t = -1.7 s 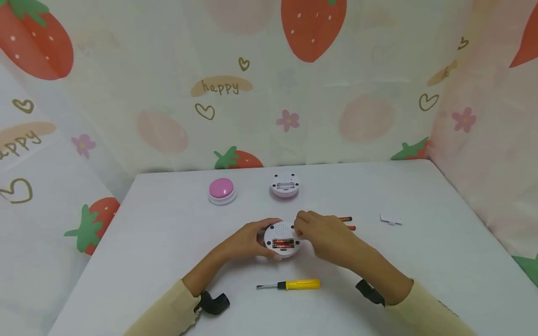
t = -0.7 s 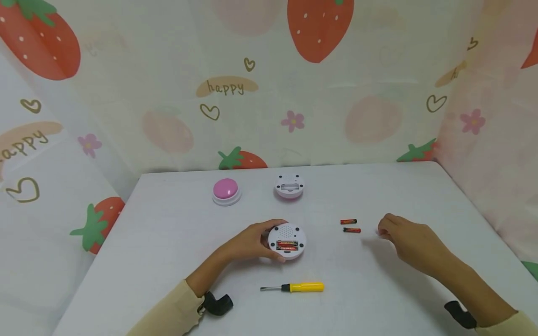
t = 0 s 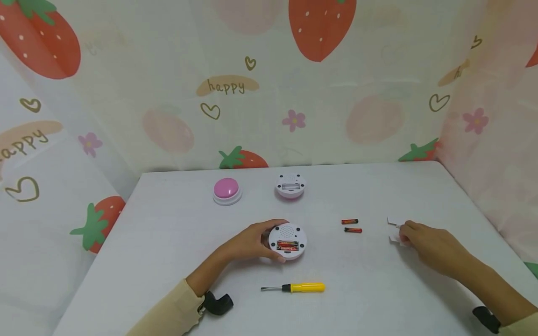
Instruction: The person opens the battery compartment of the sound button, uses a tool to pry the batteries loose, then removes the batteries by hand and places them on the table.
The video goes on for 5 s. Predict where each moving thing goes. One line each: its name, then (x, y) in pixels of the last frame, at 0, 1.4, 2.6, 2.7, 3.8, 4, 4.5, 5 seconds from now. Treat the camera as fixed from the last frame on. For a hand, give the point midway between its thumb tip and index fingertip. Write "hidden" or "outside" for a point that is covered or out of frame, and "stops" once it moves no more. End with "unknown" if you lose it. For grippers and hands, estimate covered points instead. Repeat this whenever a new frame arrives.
yellow-handled screwdriver: (293, 287) (293, 287) (292, 287) (292, 286) (319, 227) stops
right hand: (394, 237) (368, 240) (299, 282) (297, 281) (321, 227) (322, 224) (316, 223) (315, 225)

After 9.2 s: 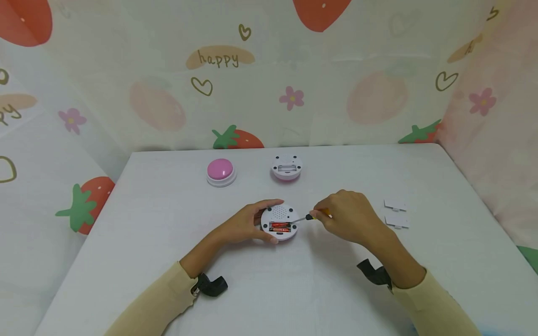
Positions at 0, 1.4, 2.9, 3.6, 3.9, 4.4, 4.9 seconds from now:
right hand: (307, 212) (305, 221) (304, 222) (303, 215) stops

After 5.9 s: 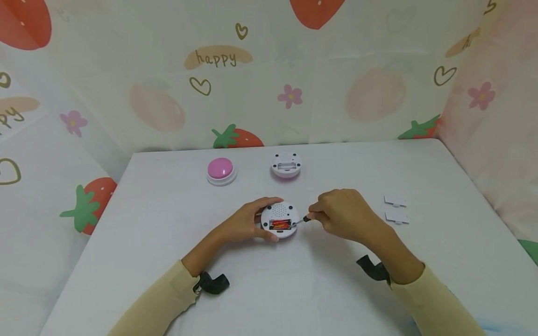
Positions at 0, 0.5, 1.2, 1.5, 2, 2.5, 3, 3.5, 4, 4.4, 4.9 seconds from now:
yellow-handled screwdriver: (311, 217) (313, 219) (319, 222) (321, 228) (303, 263) (291, 274) stops
right hand: (304, 213) (308, 219) (315, 223) (316, 229) (302, 261) (291, 268) (287, 267) (287, 250) (287, 216) (286, 219) (286, 220)

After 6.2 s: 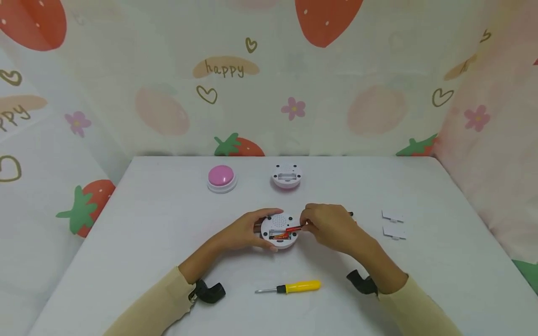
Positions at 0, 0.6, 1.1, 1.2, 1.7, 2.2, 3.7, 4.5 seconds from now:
red and black battery: (294, 229) (330, 226) (348, 229) stops
red and black battery: (280, 237) (280, 237) (280, 237) (280, 237) (280, 237) (280, 237) (281, 237) (313, 231)
right hand: (298, 226) (332, 224) (349, 227) (349, 228) (349, 229) (345, 225) (283, 233) (314, 230)

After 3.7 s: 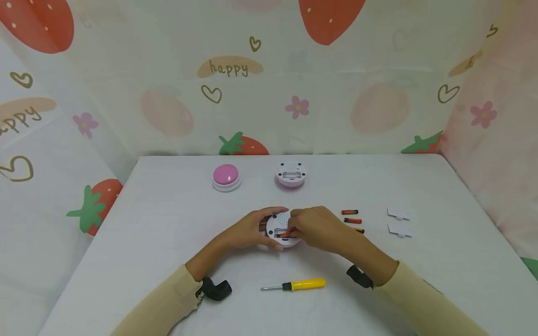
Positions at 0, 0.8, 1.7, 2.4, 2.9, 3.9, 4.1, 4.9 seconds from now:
round white sound button: (283, 230) (285, 229) (284, 229) (284, 228) (285, 229) (284, 226) (285, 224) (297, 206)
red and black battery: (286, 235) (318, 229) (353, 235) (354, 236) (356, 236) (356, 236) (356, 236) hidden
left hand: (281, 223) (281, 224) (281, 224) (281, 224) (279, 222) (276, 221) (275, 218) (286, 203)
right hand: (287, 231) (319, 228) (351, 231) (351, 234) (333, 231) (292, 225) (291, 222) (304, 204)

